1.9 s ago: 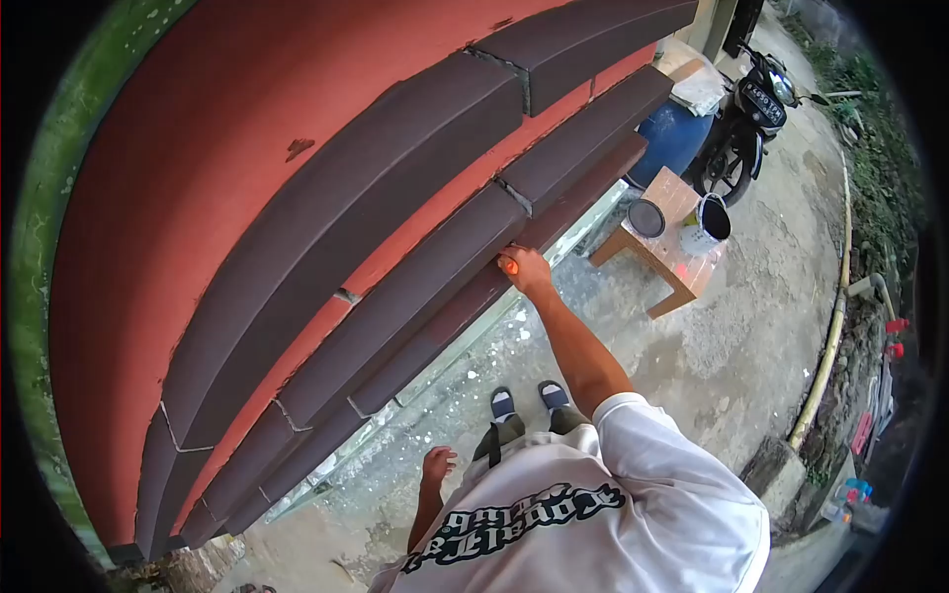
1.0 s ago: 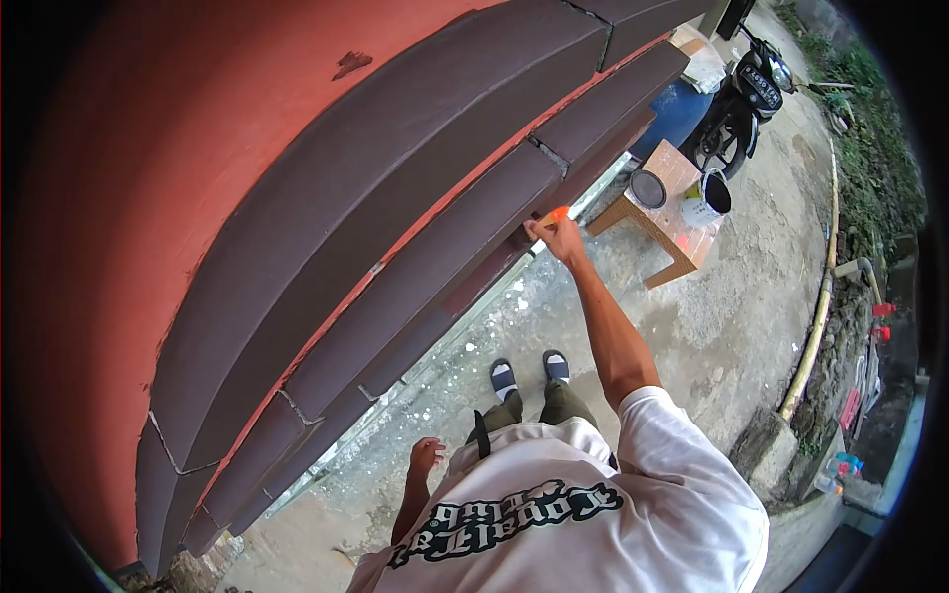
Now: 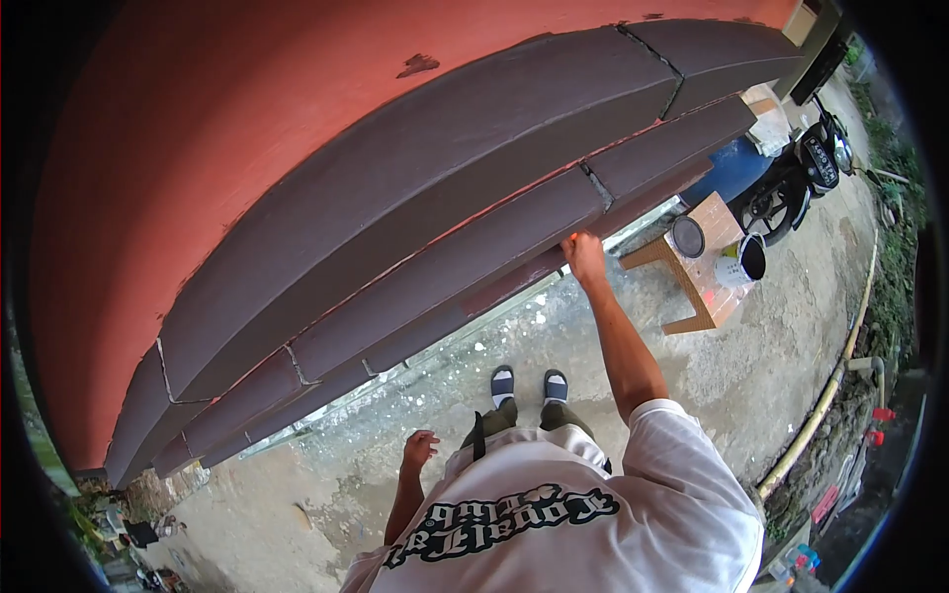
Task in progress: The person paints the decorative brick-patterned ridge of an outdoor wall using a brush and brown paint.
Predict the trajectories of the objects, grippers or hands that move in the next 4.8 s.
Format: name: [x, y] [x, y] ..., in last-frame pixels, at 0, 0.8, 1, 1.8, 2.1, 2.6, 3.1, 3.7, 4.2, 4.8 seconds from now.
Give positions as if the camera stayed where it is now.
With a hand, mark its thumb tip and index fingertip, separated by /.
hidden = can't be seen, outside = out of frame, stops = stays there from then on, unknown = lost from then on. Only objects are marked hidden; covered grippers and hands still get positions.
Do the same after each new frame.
orange-handled paintbrush: [572, 237] [553, 251] [520, 272] [466, 304] [521, 275] [430, 323] [469, 305] [530, 275] [421, 331] [402, 333]
left hand: [430, 434]/[434, 433] [477, 466]/[482, 466] [481, 461]/[485, 459] [439, 445]/[442, 444] [418, 451]/[421, 451] [407, 462]/[412, 461] [406, 484]/[411, 482] [438, 514]/[441, 510] [449, 494]/[452, 491] [437, 513]/[438, 512]
right hand: [564, 238]/[571, 238] [554, 253]/[552, 239] [518, 274]/[516, 265] [463, 307]/[465, 300] [512, 275]/[515, 271] [423, 321]/[427, 316] [466, 304]/[465, 297] [519, 279]/[523, 270] [407, 338]/[412, 330] [399, 336]/[400, 329]

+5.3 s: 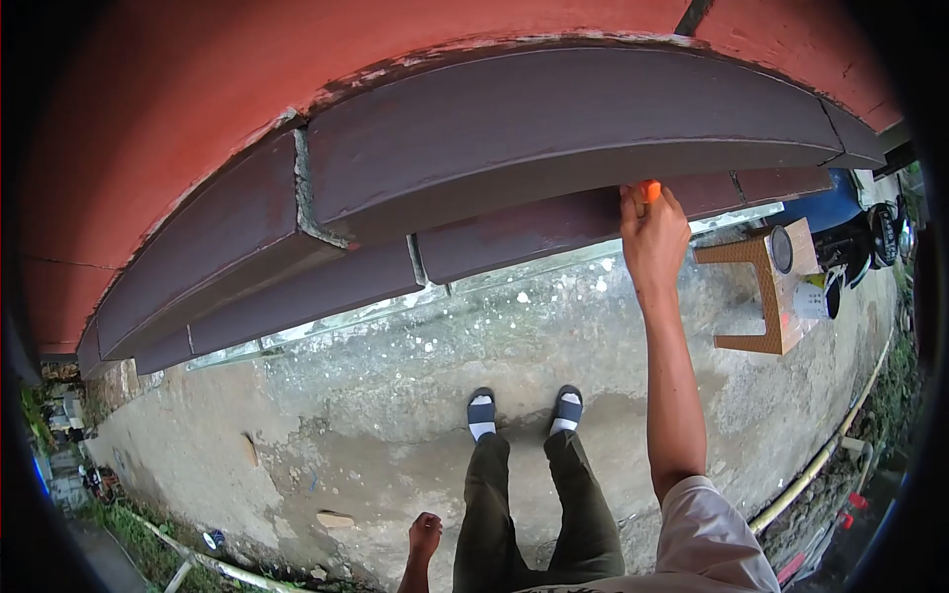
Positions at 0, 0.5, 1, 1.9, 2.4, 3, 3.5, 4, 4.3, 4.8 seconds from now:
orange-handled paintbrush: [647, 193] [547, 209] [451, 229] [492, 210] [415, 234] [467, 245] [605, 233] [546, 249] [530, 268] [550, 230]
left hand: [436, 519]/[439, 520] [444, 519]/[445, 519] [440, 527]/[441, 528] [440, 533]/[442, 534] [438, 534]/[441, 535] [435, 532]/[437, 531] [433, 535]/[436, 535] [431, 539]/[434, 538] [426, 541]/[430, 540] [425, 534]/[428, 532]
right hand: [629, 198]/[635, 184] [518, 211]/[525, 206] [441, 231]/[447, 221] [473, 214]/[485, 227] [406, 236]/[418, 229] [457, 241]/[464, 236] [593, 226]/[598, 218] [522, 242]/[524, 240] [528, 257]/[530, 251] [522, 222]/[528, 223]

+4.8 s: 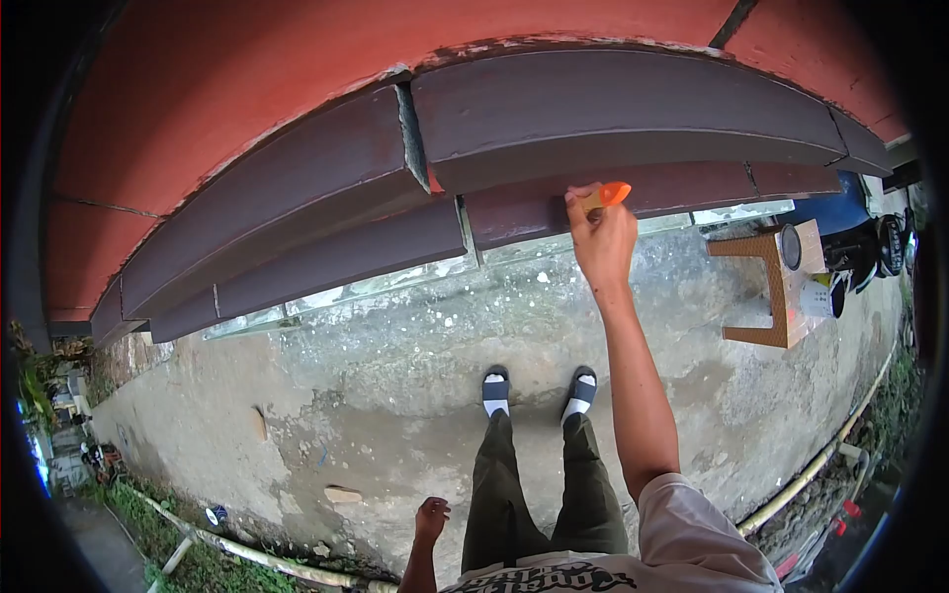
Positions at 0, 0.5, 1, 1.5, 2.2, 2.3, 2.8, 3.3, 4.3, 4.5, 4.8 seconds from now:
orange-handled paintbrush: [595, 200] [536, 223] [498, 243] [484, 198] [574, 176] [515, 185] [700, 165] [696, 160] [712, 173] [769, 168] [736, 162]
left hand: [443, 503]/[446, 502] [445, 504]/[446, 503] [446, 511]/[449, 510] [448, 510]/[451, 510] [453, 509]/[456, 509] [455, 509]/[458, 509] [465, 504]/[466, 505] [480, 501]/[483, 502] [489, 500]/[490, 500] stops
right hand: [572, 191]/[576, 193] [515, 223]/[517, 217] [483, 239]/[485, 233] [467, 200]/[476, 202] [579, 184]/[584, 170] [507, 189]/[517, 188] [687, 163]/[688, 161] [701, 169]/[701, 153] [699, 171]/[698, 170] [754, 160]/[754, 159] [738, 170]/[738, 153]

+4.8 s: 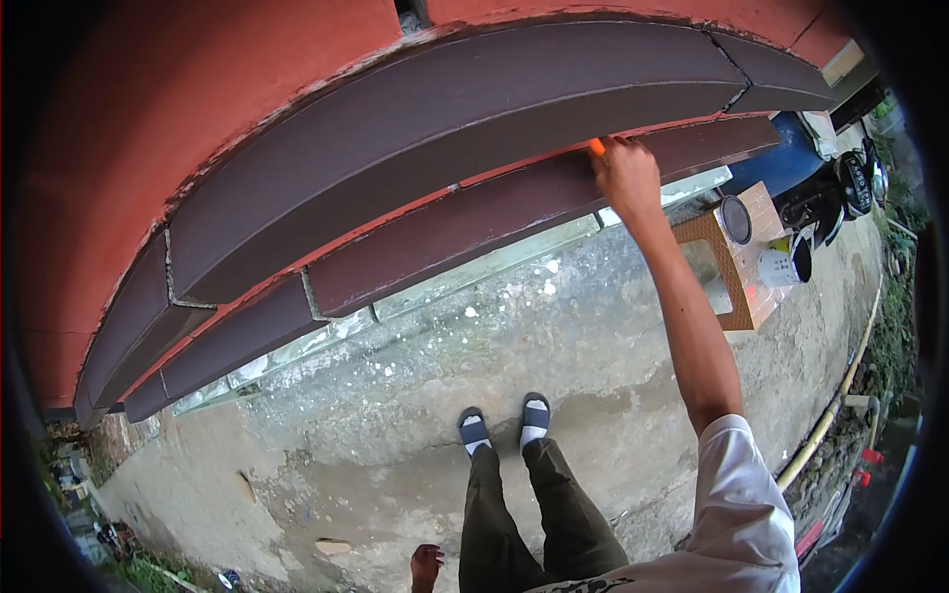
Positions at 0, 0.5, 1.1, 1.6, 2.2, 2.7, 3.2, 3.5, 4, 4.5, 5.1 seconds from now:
orange-handled paintbrush: [599, 148] [653, 151] [421, 225] [595, 167] [315, 272] [515, 180] [293, 272] [465, 194] [295, 294] [560, 185] [463, 214]
left hand: [434, 549]/[438, 548] [431, 546]/[435, 546] [429, 551]/[433, 551] [414, 553]/[418, 553] [401, 555]/[406, 554] [394, 557]/[398, 556] [395, 558]/[399, 557] [398, 558]/[402, 558] [400, 559]/[405, 558] [399, 555]/[403, 555] [404, 549]/[407, 550]
right hand: [603, 157]/[600, 136] [633, 157]/[631, 156] [421, 236]/[421, 217] [569, 169]/[578, 167] [302, 282]/[309, 274] [508, 178]/[513, 167] [279, 282]/[293, 278] [444, 195]/[458, 190] [287, 303]/[294, 299] [556, 192]/[562, 171] [438, 228]/[443, 226]

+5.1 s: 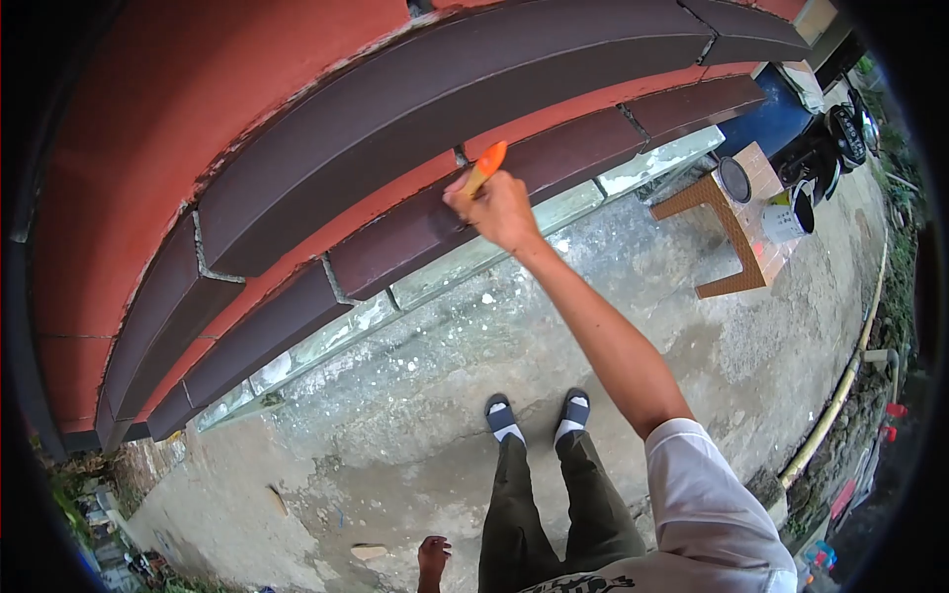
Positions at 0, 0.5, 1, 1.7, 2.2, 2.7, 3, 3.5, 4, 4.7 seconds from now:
orange-handled paintbrush: [474, 181] [667, 108] [787, 388] [843, 402] [890, 300] [875, 238] [835, 208] [795, 202] [821, 205] [877, 193]
left hand: [442, 538]/[445, 539] [453, 535]/[451, 530] [489, 503]/[491, 502] [630, 376]/[629, 379] [701, 277]/[695, 281] [746, 234]/[743, 239] [769, 339]/[764, 344] [794, 417]/[789, 419] [790, 382]/[786, 385] [762, 421]/[757, 418]
right hand: [452, 196]/[456, 194] [653, 112]/[659, 110] [802, 378]/[784, 378] [853, 408]/[846, 396] [897, 306]/[891, 295] [881, 242]/[876, 237] [835, 204]/[832, 204] [792, 196]/[790, 196] [824, 198]/[817, 200] [881, 191]/[873, 183]

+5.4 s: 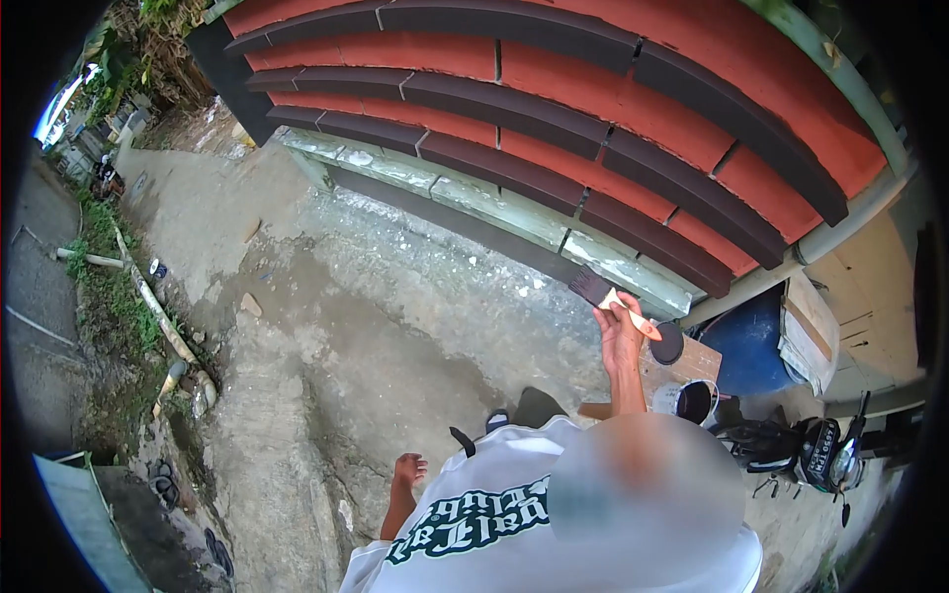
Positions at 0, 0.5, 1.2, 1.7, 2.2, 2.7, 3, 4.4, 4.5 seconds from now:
orange-handled paintbrush: [612, 302] [569, 231] [566, 231] [516, 249] [540, 222] [539, 217] [560, 230] [531, 215] [509, 209]
left hand: [415, 453]/[421, 455] [397, 416]/[403, 418] [371, 310]/[376, 314] [353, 292]/[358, 295] [366, 310]/[371, 311] [379, 325]/[383, 324] [384, 333]/[388, 332] stops
right hand: [614, 306]/[620, 295] [570, 233]/[573, 221] [566, 229]/[573, 224] [515, 244]/[526, 242] [537, 217]/[548, 216] [537, 215]/[539, 208] [558, 226]/[562, 219] [530, 210]/[538, 204] [511, 206]/[517, 197]

